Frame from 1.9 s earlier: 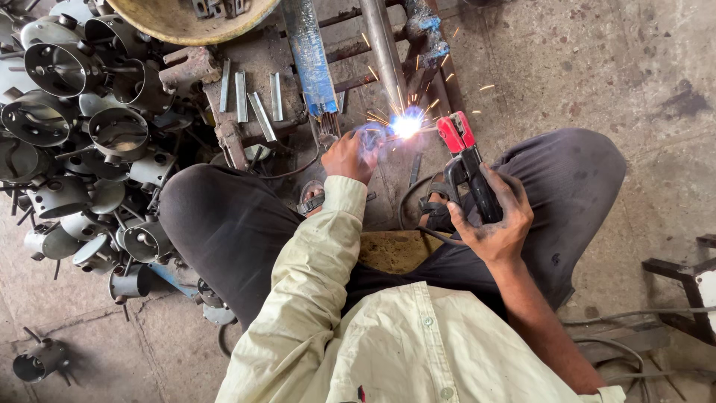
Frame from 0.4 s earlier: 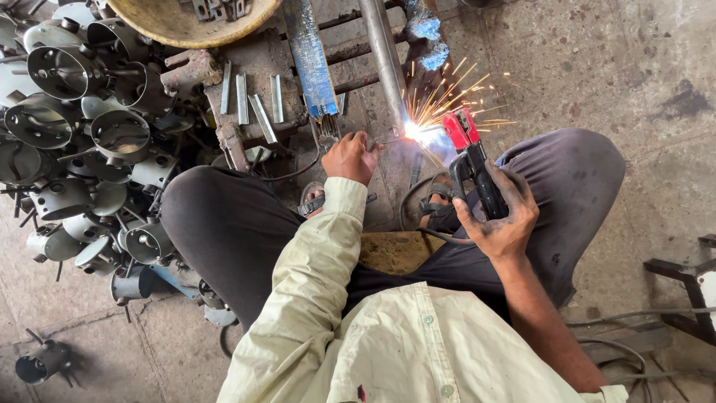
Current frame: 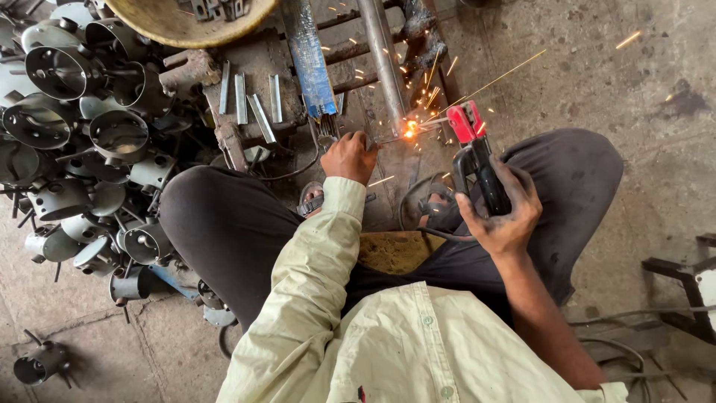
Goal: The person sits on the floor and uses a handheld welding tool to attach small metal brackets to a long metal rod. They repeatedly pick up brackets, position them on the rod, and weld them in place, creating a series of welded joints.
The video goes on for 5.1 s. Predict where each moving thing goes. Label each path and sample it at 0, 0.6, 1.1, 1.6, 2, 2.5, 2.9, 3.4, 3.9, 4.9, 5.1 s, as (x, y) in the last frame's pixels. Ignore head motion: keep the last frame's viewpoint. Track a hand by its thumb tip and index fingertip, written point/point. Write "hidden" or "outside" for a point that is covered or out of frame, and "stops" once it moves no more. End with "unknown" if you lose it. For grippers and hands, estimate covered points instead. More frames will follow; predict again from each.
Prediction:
red and black welding electrode holder: (479, 158) (473, 157) (473, 156) (474, 154) (473, 154) (474, 154) (554, 128) (657, 190) (475, 162) stops
left hand: (379, 146)/(363, 145) (378, 143)/(363, 132) (381, 147)/(365, 141) (378, 144)/(363, 140) (379, 147)/(364, 137) (379, 144)/(363, 142) (377, 143)/(363, 140) (381, 141)/(363, 136) (354, 101)/(335, 117) (338, 88)/(323, 104) (337, 88)/(324, 105)
right hand: (460, 194)/(496, 159) (456, 195)/(492, 157) (456, 195)/(490, 156) (456, 191)/(491, 156) (455, 191)/(490, 155) (457, 189)/(490, 153) (544, 175)/(551, 146) (668, 217)/(647, 185) (453, 197)/(487, 156) stops

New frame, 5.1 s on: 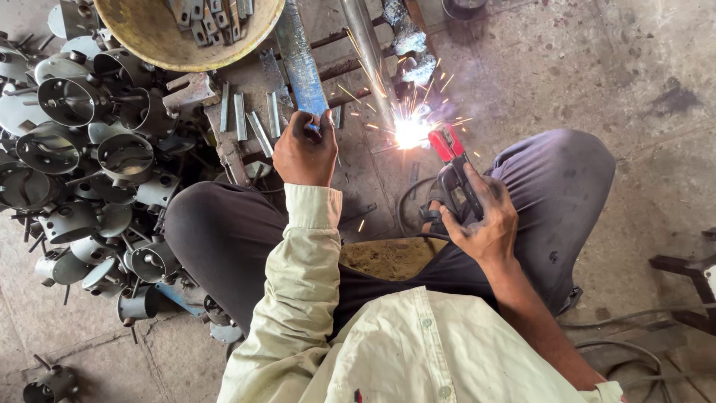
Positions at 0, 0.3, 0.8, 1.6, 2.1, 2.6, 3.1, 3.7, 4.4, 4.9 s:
red and black welding electrode holder: (460, 171) (459, 172) (656, 189) hidden hidden hidden hidden hidden hidden hidden
long metal pipe: (367, 47) (367, 47) (367, 47) (367, 47) outside outside (541, 92) outside (555, 36) (535, 21)
small metal bracket: (397, 146) (397, 146) (397, 146) (397, 146) hidden hidden hidden hidden (662, 61) (647, 56)
left hand: (328, 111)/(316, 128) (331, 111)/(318, 129) (324, 114)/(316, 130) (323, 100)/(309, 102) (317, 96)/(302, 101) (363, 75)/(363, 77) (423, 36)/(417, 47) outside (378, 63)/(357, 65) (384, 26)/(347, 21)
right hand: (444, 206)/(469, 164) (444, 206)/(469, 164) (662, 201)/(655, 184) (463, 25)/(476, 0) (365, 4)/outside (624, 19)/outside (664, 254)/(703, 221) (620, 117)/(624, 95) (632, 136)/(650, 134) unknown

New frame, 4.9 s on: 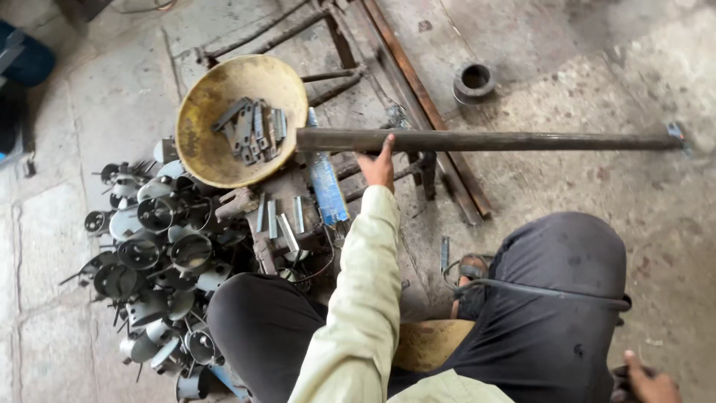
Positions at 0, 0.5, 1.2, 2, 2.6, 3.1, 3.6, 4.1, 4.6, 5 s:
red and black welding electrode holder: hidden hidden (670, 198) (466, 179) (422, 182) (416, 183) (505, 155) (490, 160) (435, 164) (455, 160)
long metal pipe: (487, 141) (493, 166) stops
small silver channel bracket: (299, 214) hidden hidden (332, 150) (343, 140) (349, 137) (391, 230) stops
small silver channel bracket: (289, 233) (289, 233) (289, 233) (289, 233) (289, 233) (289, 233) (289, 233) (289, 233) (303, 194) (323, 148)
left hand: (394, 137)/(367, 135) (355, 196)/(349, 185) (304, 209)/(293, 194) (336, 172)/(339, 170) (339, 153)/(341, 159) (345, 154)/(347, 154) (371, 199)/(361, 196) (297, 251)/(284, 246) (314, 208)/(306, 203) (319, 165)/(322, 173)

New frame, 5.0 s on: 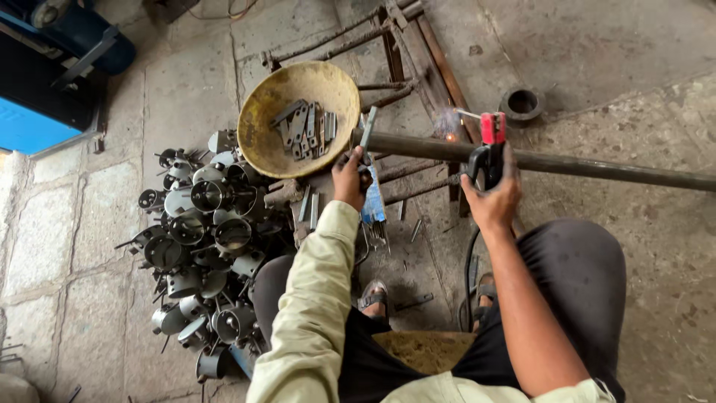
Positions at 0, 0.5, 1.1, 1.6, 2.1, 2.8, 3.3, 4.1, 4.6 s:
red and black welding electrode holder: (490, 153) (493, 161) (487, 189) (467, 187) (473, 191) (463, 177) (444, 176) (439, 173) (438, 173)
small silver channel bracket: (367, 130) (379, 126) (376, 117) (393, 110) (376, 126) (389, 121) (395, 119) stops
left hand: (359, 147)/(361, 156) (374, 152)/(376, 155) (369, 146)/(371, 148) (358, 140)/(360, 143) (364, 151)/(364, 152) (374, 146)/(374, 148) stops
right hand: (464, 177)/(508, 143) (464, 185)/(510, 153) (474, 214)/(503, 180) (454, 215)/(486, 176) (459, 217)/(488, 182) (434, 198)/(476, 174) (417, 197)/(450, 177) (412, 196)/(441, 175) (413, 195)/(441, 175)

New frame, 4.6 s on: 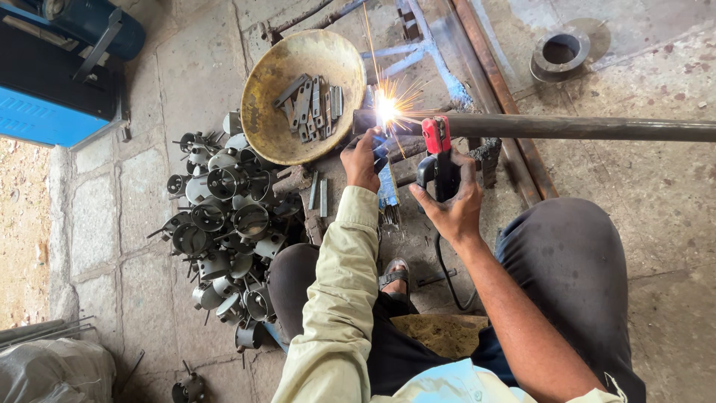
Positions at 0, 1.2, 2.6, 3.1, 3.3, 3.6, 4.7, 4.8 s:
right hand: (412, 186)/(444, 159) (416, 184)/(446, 159) (422, 181)/(453, 145) (420, 181)/(451, 146) (421, 181)/(449, 149) (423, 181)/(451, 147) stops

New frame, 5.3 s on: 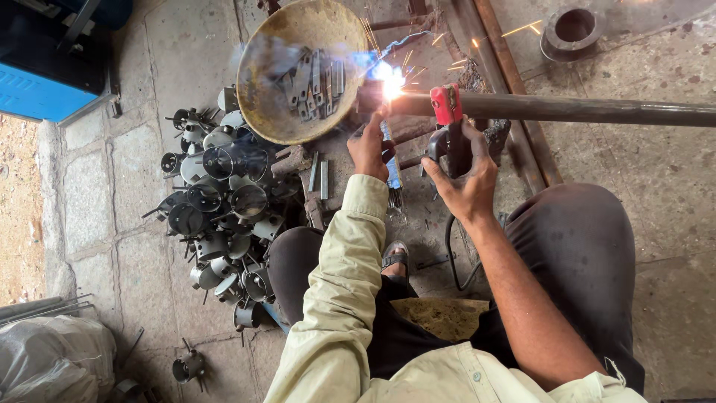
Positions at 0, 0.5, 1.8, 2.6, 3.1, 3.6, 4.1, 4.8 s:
red and black welding electrode holder: (452, 130) (521, 111) (413, 104) (411, 105) (419, 96) stops
small silver channel bracket: (386, 94) (386, 86) (349, 97) stops
left hand: (380, 108)/(380, 123) (377, 103)/(374, 115) (278, 134)/(290, 146) (284, 130)/(299, 147) stops
right hand: (425, 158)/(457, 122) (515, 130)/(515, 111) (403, 156)/(431, 107) (402, 157)/(427, 108) (407, 155)/(436, 103) (405, 155)/(433, 105) (405, 154)/(431, 105) (408, 155)/(437, 104)

